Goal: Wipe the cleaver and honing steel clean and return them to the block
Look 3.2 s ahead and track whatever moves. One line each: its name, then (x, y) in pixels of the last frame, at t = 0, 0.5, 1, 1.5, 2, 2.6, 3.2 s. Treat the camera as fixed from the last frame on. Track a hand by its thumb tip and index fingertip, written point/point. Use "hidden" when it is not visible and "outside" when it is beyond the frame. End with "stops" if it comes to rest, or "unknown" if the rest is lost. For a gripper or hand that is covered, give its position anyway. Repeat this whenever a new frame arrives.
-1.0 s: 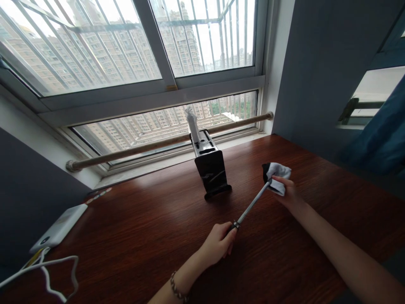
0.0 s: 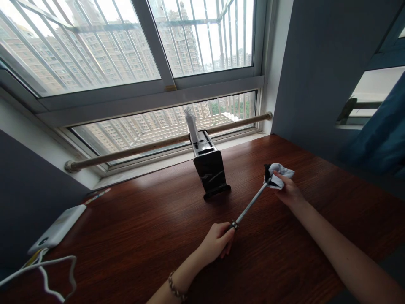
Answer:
honing steel with black handle: (244, 212) (243, 212) (242, 210) (239, 205) (240, 205) (239, 205) (240, 209)
light gray and black cloth: (278, 176) (275, 175) (286, 174) (250, 209) (244, 221) (248, 212) (275, 174)
right hand: (274, 173)/(274, 168) (266, 177)/(268, 173) (274, 174)/(276, 168) (250, 205)/(241, 198) (244, 218)/(233, 210) (250, 206)/(239, 199) (268, 175)/(269, 175)

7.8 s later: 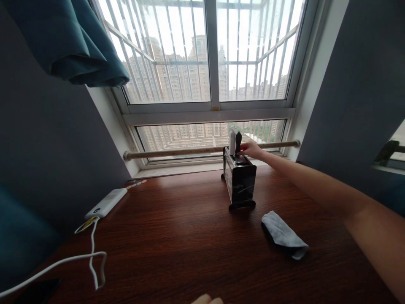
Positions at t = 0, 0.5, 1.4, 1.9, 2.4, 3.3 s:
right hand: (237, 155)/(236, 151) (260, 163)/(259, 157) (261, 233)/(256, 219) (270, 286)/(254, 268) outside/(237, 277) (257, 255)/(248, 231)

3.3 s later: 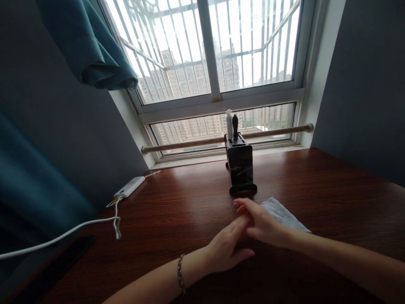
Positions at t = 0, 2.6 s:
right hand: (245, 226)/(237, 203) (259, 226)/(257, 194)

